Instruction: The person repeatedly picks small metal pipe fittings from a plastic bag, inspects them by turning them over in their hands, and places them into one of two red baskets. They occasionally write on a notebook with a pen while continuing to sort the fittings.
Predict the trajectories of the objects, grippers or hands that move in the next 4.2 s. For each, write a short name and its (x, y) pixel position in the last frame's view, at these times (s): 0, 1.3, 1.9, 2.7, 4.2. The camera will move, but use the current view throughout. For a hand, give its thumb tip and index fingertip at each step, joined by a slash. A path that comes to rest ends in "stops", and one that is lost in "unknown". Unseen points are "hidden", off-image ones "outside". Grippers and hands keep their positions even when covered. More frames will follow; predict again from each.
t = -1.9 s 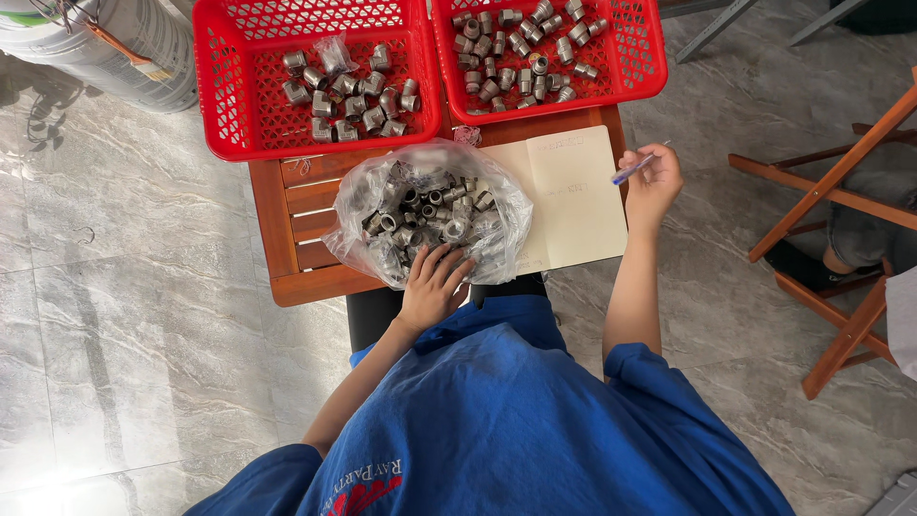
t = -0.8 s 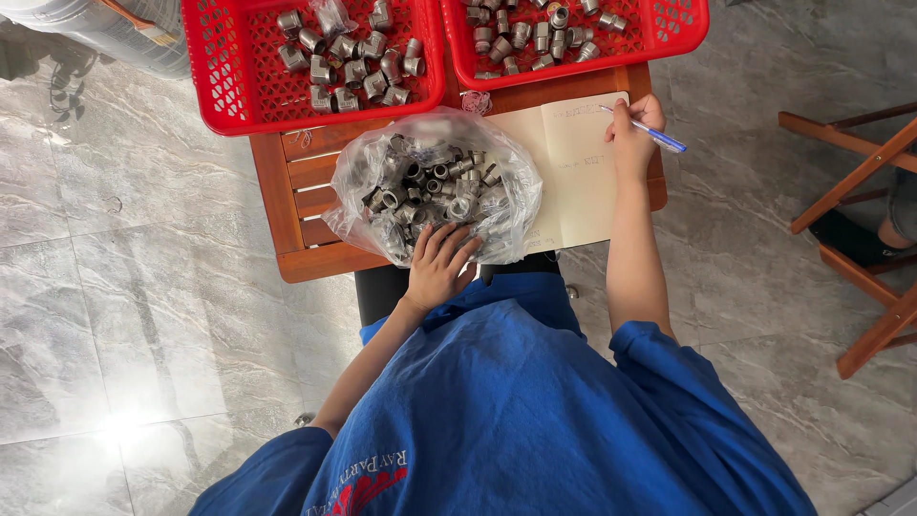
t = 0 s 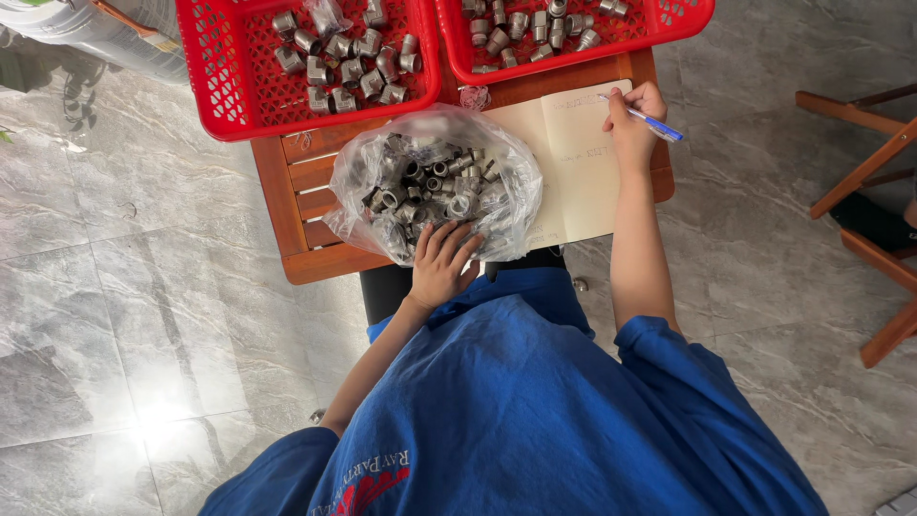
blue and clear ballpoint pen: (642, 118) (599, 129) (536, 152) stops
left hand: (476, 255)/(481, 235) (474, 258)/(481, 237) (475, 258)/(481, 239) (473, 265)/(477, 247) (459, 279)/(461, 258)
right hand: (615, 85)/(626, 105) (585, 103)/(601, 100) (559, 136)/(547, 122) (496, 174)/(489, 174) (482, 239)/(493, 225)

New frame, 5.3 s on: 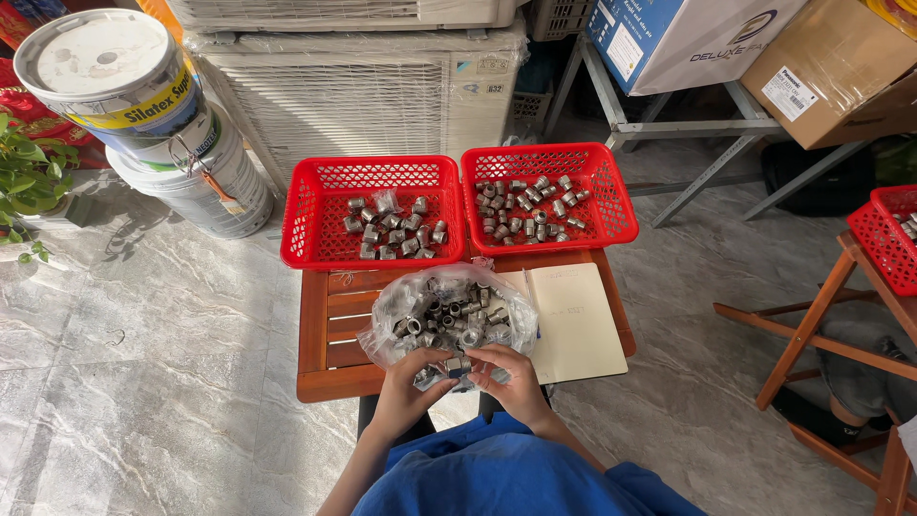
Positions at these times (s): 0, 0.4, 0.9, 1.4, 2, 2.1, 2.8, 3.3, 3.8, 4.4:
steel hex pipe fitting: (457, 367) (462, 372) (462, 371) (468, 381) (466, 372) (469, 374) (471, 375) (474, 388) (471, 376) (517, 324)
left hand: (457, 383)/(450, 358) (461, 389)/(456, 359) (463, 389)/(457, 361) (469, 392)/(465, 371) (463, 390)/(460, 362) (467, 392)/(462, 367) (468, 393)/(464, 366) (467, 393)/(460, 397) (468, 392)/(464, 369) (458, 373)/(459, 363)
right hand: (469, 376)/(465, 351) (471, 381)/(469, 360) (467, 380)/(466, 362) (468, 396)/(466, 370) (474, 385)/(475, 361) (474, 386)/(474, 360) (477, 386)/(479, 365) (483, 398)/(485, 393) (476, 385)/(475, 363) (522, 326)/(528, 316)

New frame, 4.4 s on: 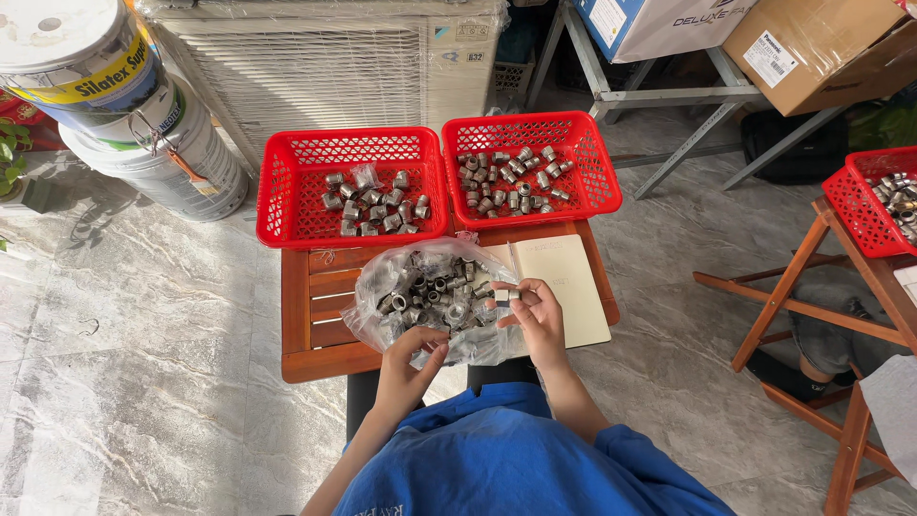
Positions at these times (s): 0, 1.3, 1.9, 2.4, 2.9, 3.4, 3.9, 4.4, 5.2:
blue and clear ballpoint pen: (514, 267) (518, 273) (549, 268) (642, 260) (601, 271) (603, 263) (597, 260) (602, 260) (523, 280)
left hand: (448, 346)/(449, 336) (444, 347)/(447, 341) (363, 327)/(364, 318) (371, 330)/(359, 316) stops
right hand: (511, 297)/(517, 287) (513, 277)/(511, 243) (554, 271)/(536, 264) (632, 244)/(635, 248) (580, 257)/(587, 256) (584, 249)/(588, 256) (579, 247)/(582, 255) (578, 249)/(583, 255) (539, 270)/(523, 249)

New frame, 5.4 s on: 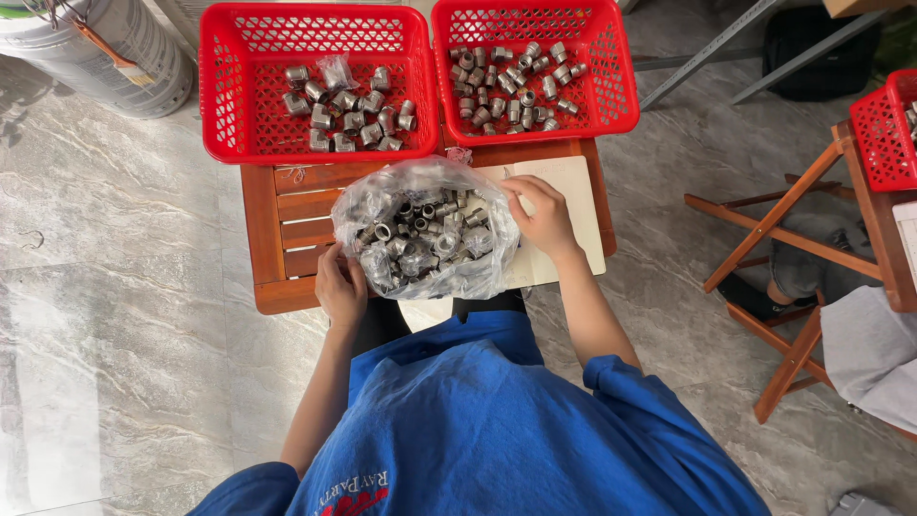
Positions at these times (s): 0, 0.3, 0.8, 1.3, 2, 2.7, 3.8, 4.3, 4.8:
steel hex pipe fitting: hidden hidden hidden (441, 251) (449, 277) (474, 276) (453, 292) stops
left hand: (350, 259)/(340, 244) (345, 261)/(336, 245) (350, 267)/(339, 248) (343, 279)/(330, 262) (447, 292)/(444, 269) (470, 289)/(474, 269) (453, 307)/(452, 288) (454, 300)/(453, 280) (448, 300)/(449, 277)
right hand: (509, 194)/(497, 183) (455, 232)/(455, 231) (467, 229)/(462, 218) (445, 256)/(434, 248) (459, 290)/(456, 262) (478, 292)/(479, 264) (462, 306)/(458, 276) stops

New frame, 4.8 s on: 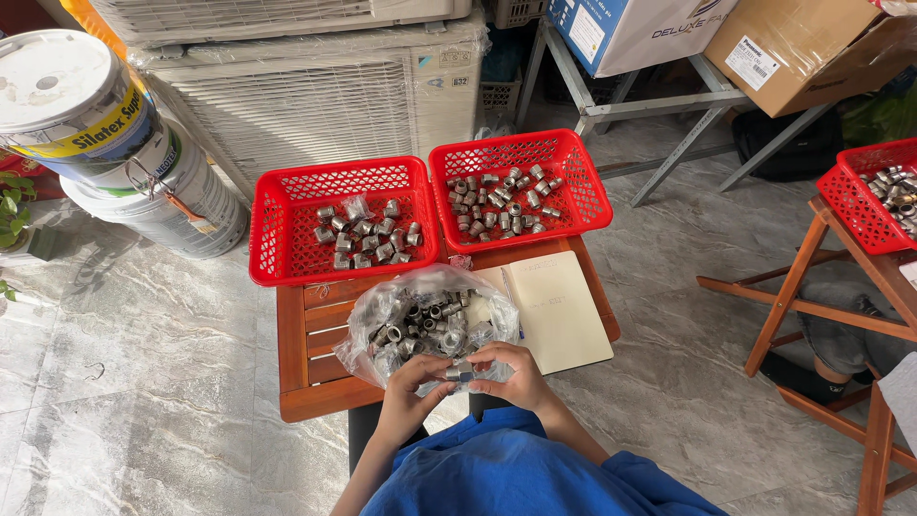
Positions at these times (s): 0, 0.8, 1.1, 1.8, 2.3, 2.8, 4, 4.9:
steel hex pipe fitting: (458, 373) (462, 380) (459, 375) (454, 371) (464, 369) (459, 376) (530, 222) hidden
left hand: (455, 386)/(454, 364) (454, 386)/(450, 385) (455, 387)/(453, 373) (452, 382)/(445, 356) (457, 387)/(458, 364) (465, 388)/(463, 369) (408, 385)/(409, 375) (425, 387)/(427, 382)
right hand: (469, 387)/(467, 361) (471, 382)/(473, 379) (469, 381)/(467, 365) (460, 386)/(455, 360) (459, 383)/(456, 357) (459, 381)/(458, 364) (553, 217)/(528, 210) (501, 289)/(493, 284)

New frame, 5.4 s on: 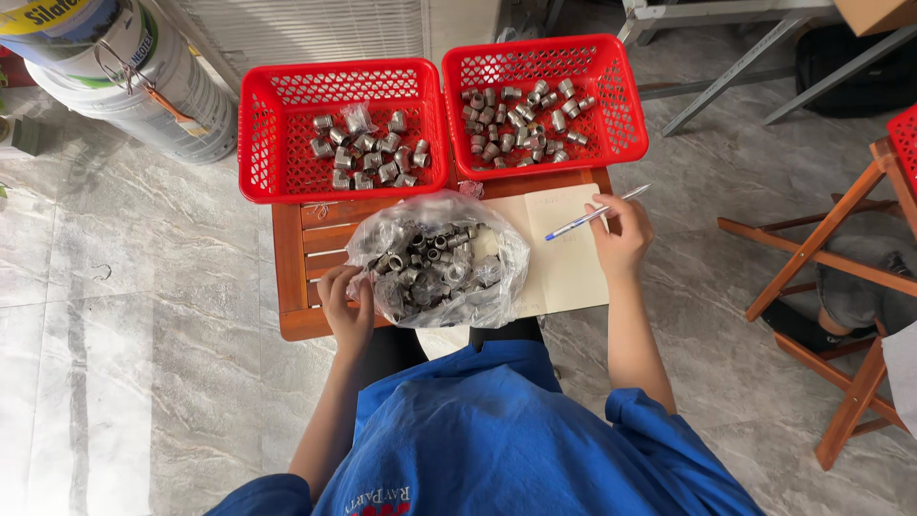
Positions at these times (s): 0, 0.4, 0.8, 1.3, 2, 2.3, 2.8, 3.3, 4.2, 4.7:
blue and clear ballpoint pen: (598, 212) (615, 231) (619, 217) (616, 215) (604, 213) (604, 213) (548, 214) stops
right hand: (587, 203)/(596, 195) (613, 208)/(611, 202) (593, 194)/(602, 204) (595, 191)/(600, 202) (586, 192)/(595, 205) (588, 193)/(595, 205) (566, 210)/(549, 195) (444, 286)/(434, 284) (454, 314)/(454, 311) (459, 323)/(460, 311)

